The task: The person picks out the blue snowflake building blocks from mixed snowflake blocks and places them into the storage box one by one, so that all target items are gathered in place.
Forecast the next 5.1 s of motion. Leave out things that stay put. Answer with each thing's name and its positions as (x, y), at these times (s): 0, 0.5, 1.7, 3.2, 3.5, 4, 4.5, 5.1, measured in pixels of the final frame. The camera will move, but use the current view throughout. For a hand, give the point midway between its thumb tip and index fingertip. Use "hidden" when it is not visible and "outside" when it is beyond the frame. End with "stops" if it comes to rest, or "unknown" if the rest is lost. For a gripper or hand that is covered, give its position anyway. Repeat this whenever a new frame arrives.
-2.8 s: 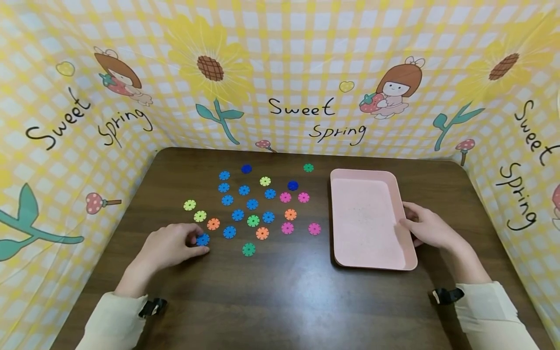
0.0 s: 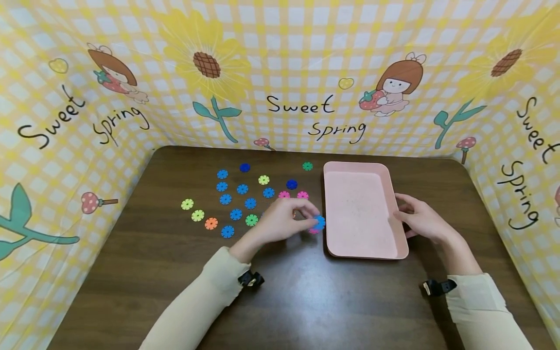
blue snowflake block: (318, 223) (343, 228) (341, 233) stops
left hand: (308, 219) (335, 224) (324, 225) (221, 231) stops

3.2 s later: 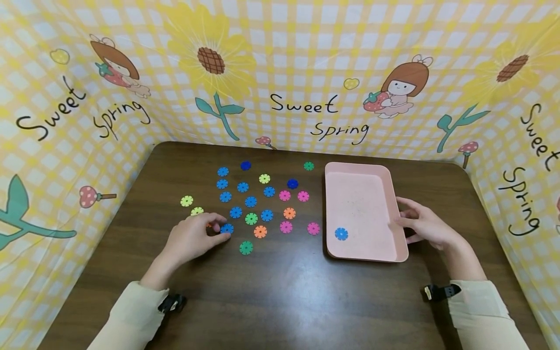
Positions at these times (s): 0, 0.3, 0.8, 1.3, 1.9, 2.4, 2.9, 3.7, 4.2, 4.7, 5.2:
blue snowflake block: (227, 229) (227, 230) (228, 228) (228, 230) (229, 231) (234, 228) (266, 216) (337, 214) (341, 219) stops
left hand: (220, 229) (221, 233) (220, 229) (221, 232) (221, 231) (229, 227) (258, 217) (330, 213) (334, 217) (335, 217) (326, 213)

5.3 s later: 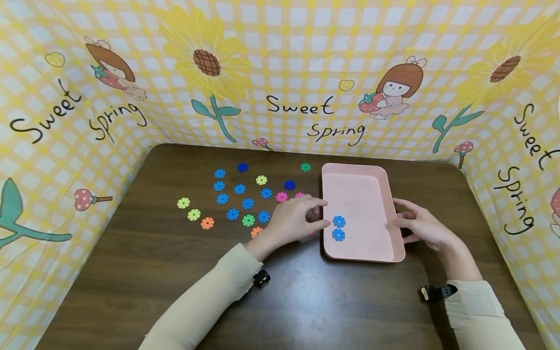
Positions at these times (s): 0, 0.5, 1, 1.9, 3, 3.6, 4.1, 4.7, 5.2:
blue snowflake block: (263, 217) (263, 217) (264, 216) (264, 214) (266, 214) (275, 210) (314, 202) (339, 205) (339, 209)
left hand: (318, 214) (277, 213) (258, 217) (258, 214) (262, 215) (271, 210) (308, 203) (336, 206) (334, 205)

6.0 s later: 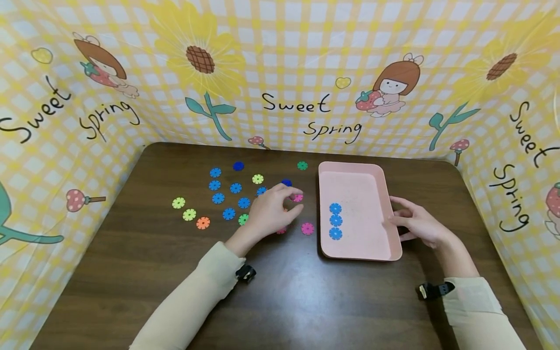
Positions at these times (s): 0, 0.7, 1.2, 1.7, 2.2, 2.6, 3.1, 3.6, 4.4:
blue snowflake block: (228, 214) (229, 213) (229, 213) (229, 213) (230, 212) (235, 208) (262, 196) (310, 189) (334, 194)
left hand: (293, 200) (230, 203) (221, 213) (221, 214) (223, 212) (228, 209) (256, 197) (302, 190) (328, 194)

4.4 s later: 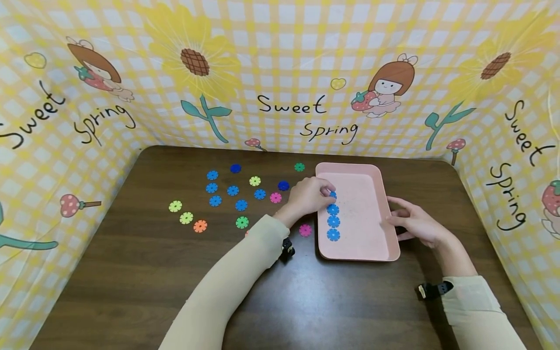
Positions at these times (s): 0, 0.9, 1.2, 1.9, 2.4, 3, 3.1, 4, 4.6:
blue snowflake block: (242, 205) (242, 205) (242, 205) (242, 205) (241, 204) (241, 204) (241, 204) (261, 195) (312, 182)
left hand: (325, 195) (318, 192) (296, 193) (242, 198) (235, 204) (235, 205) (236, 205) (256, 195) (304, 182)

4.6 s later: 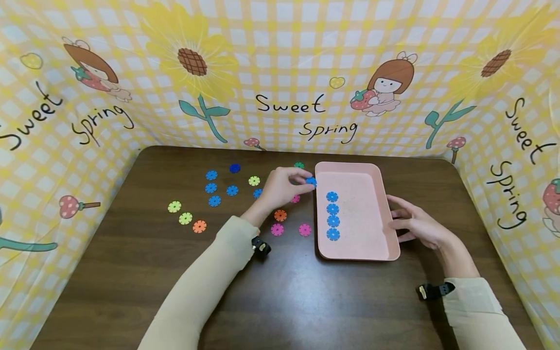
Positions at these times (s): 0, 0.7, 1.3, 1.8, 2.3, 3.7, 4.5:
blue snowflake block: (312, 182) (332, 182) stops
blue snowflake block: (257, 193) (257, 193) (257, 193) (257, 193) hidden (257, 194) (279, 191)
left hand: (303, 182) (325, 181) (320, 175) (299, 178) (263, 184) (253, 193) (273, 192)

